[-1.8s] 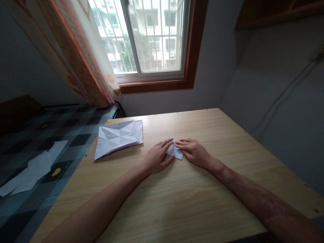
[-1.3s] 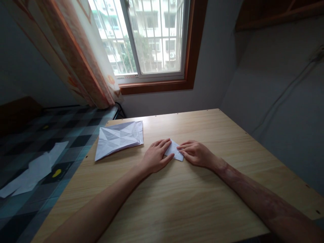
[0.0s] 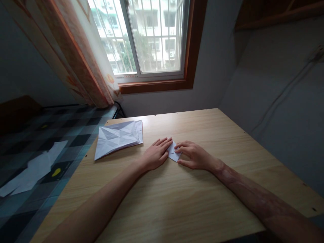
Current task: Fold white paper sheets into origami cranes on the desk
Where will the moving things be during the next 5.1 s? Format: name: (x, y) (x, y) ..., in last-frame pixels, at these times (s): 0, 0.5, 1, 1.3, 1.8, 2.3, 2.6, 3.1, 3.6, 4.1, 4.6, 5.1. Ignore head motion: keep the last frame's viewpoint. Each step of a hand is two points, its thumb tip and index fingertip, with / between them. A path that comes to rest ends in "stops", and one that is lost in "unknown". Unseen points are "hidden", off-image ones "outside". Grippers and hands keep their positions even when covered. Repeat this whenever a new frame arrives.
small folded white origami paper: (173, 152) (172, 149) (172, 146) stops
left hand: (169, 152)/(174, 143) (173, 162)/(177, 151) (171, 151)/(168, 153) (169, 151)/(170, 148) (168, 151)/(174, 150) (168, 153)/(176, 150) (168, 155)/(173, 156) (169, 159)/(172, 157) (170, 158)/(172, 157) (168, 155)/(172, 154) (168, 155)/(171, 157) (167, 153)/(173, 152)
right hand: (179, 161)/(174, 155) (175, 159)/(175, 156) (178, 150)/(175, 149) (179, 150)/(175, 146) (178, 148)/(175, 151) (181, 150)/(176, 152) (183, 153)/(178, 154) (178, 152)/(179, 153) (183, 149)/(177, 152) (183, 157)/(171, 155) (184, 154)/(178, 155) (180, 153)/(176, 154)

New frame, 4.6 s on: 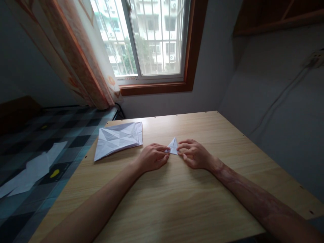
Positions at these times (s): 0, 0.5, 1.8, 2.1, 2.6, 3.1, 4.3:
left hand: (168, 157)/(171, 158) (167, 155)/(173, 154) (170, 155)/(171, 154) (167, 153)/(172, 148) (166, 152)/(169, 153) (171, 159)/(173, 155) (165, 154)/(167, 152)
right hand: (183, 155)/(177, 157) (180, 155)/(176, 155) (182, 150)/(188, 157) (180, 155)/(180, 144) (180, 152)/(178, 145) (182, 150)/(179, 147) (182, 153)/(179, 154)

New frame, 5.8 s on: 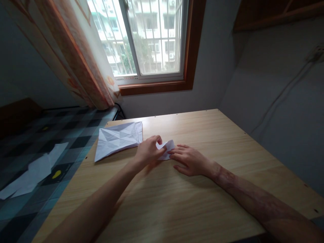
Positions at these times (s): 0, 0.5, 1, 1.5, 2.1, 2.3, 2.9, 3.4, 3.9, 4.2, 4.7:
small folded white origami paper: (167, 150) (166, 148) (164, 148) (162, 148) (166, 149) (166, 149) (165, 149) (166, 148) (170, 155) (164, 162) (162, 167)
left hand: (165, 147)/(161, 145) (161, 144)/(159, 148) (161, 141)/(158, 143) (156, 139)/(157, 139) (162, 153)/(160, 145) (163, 154)/(161, 146) (158, 145)/(160, 142) (165, 140)/(161, 144) (166, 144)/(162, 148) (166, 143)/(161, 150) (167, 146)/(160, 151)
right hand: (175, 167)/(169, 160) (175, 168)/(170, 161) (174, 171)/(167, 160) (174, 169)/(168, 160) (175, 165)/(169, 159) (175, 165)/(169, 159) (175, 164)/(171, 159) (177, 158)/(171, 158) (178, 153)/(170, 145) (175, 158)/(166, 149) (174, 165)/(165, 161)

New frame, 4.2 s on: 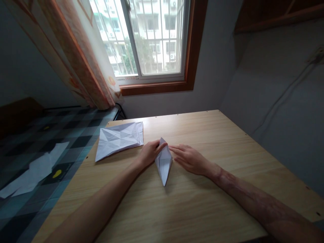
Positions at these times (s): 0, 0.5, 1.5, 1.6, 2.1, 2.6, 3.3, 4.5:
small folded white origami paper: (164, 162) (162, 168) (169, 168) (170, 168) (173, 151) (175, 153) (173, 148) (174, 147)
left hand: (166, 143)/(161, 150) (168, 146)/(160, 152) (173, 163)/(171, 159) (173, 163)/(173, 159) (170, 156)/(170, 155) (170, 155)/(166, 157) (168, 151)/(169, 150) (167, 154)/(169, 155)
right hand: (176, 159)/(167, 149) (174, 165)/(166, 161) (182, 156)/(170, 146) (180, 155)/(171, 148) (184, 148)/(183, 149) (183, 149)/(185, 153) (182, 148)/(183, 152) (183, 150)/(181, 150)

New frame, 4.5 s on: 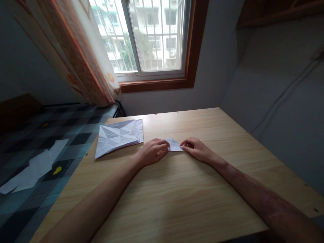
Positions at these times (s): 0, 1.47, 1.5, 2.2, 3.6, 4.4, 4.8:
small folded white origami paper: (174, 145) (172, 149) (172, 149) (173, 147) (174, 150) (173, 151) (172, 153)
left hand: (167, 151)/(169, 152) (168, 149)/(171, 139) (168, 149)/(170, 139) (167, 149)/(163, 144) (169, 153)/(170, 151) (169, 155)/(171, 150) (167, 165)/(172, 150)
right hand: (182, 147)/(180, 148) (180, 157)/(174, 156) (180, 158)/(174, 156) (181, 151)/(179, 143) (183, 150)/(180, 150) (178, 153)/(177, 152) (176, 164)/(177, 152)

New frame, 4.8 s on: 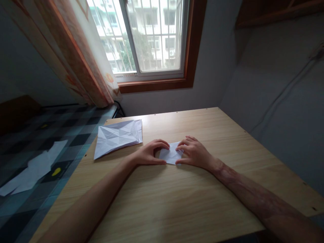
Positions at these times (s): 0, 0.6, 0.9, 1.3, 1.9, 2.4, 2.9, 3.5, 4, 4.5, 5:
small folded white origami paper: (171, 153) (172, 153) (171, 153) (171, 153) (171, 151) (170, 151) (173, 151) (177, 147) (179, 148) (179, 148) (176, 151)
left hand: (166, 165)/(171, 150) (164, 162)/(169, 152) (163, 163)/(169, 153) (162, 160)/(168, 152) (158, 159)/(165, 156) (157, 155)/(160, 155) (166, 149)/(166, 150) (170, 156)/(176, 155) (175, 166)/(180, 156) (178, 172)/(184, 157) (170, 155)/(171, 152)
right hand: (176, 164)/(176, 152) (176, 167)/(176, 152) (176, 167)/(176, 152) (176, 167)/(176, 152) (177, 164)/(176, 151) (177, 163)/(175, 150) (174, 159)/(179, 151) (184, 145)/(186, 147) (182, 146)/(185, 148) (184, 146)/(183, 148) (184, 150)/(179, 151)

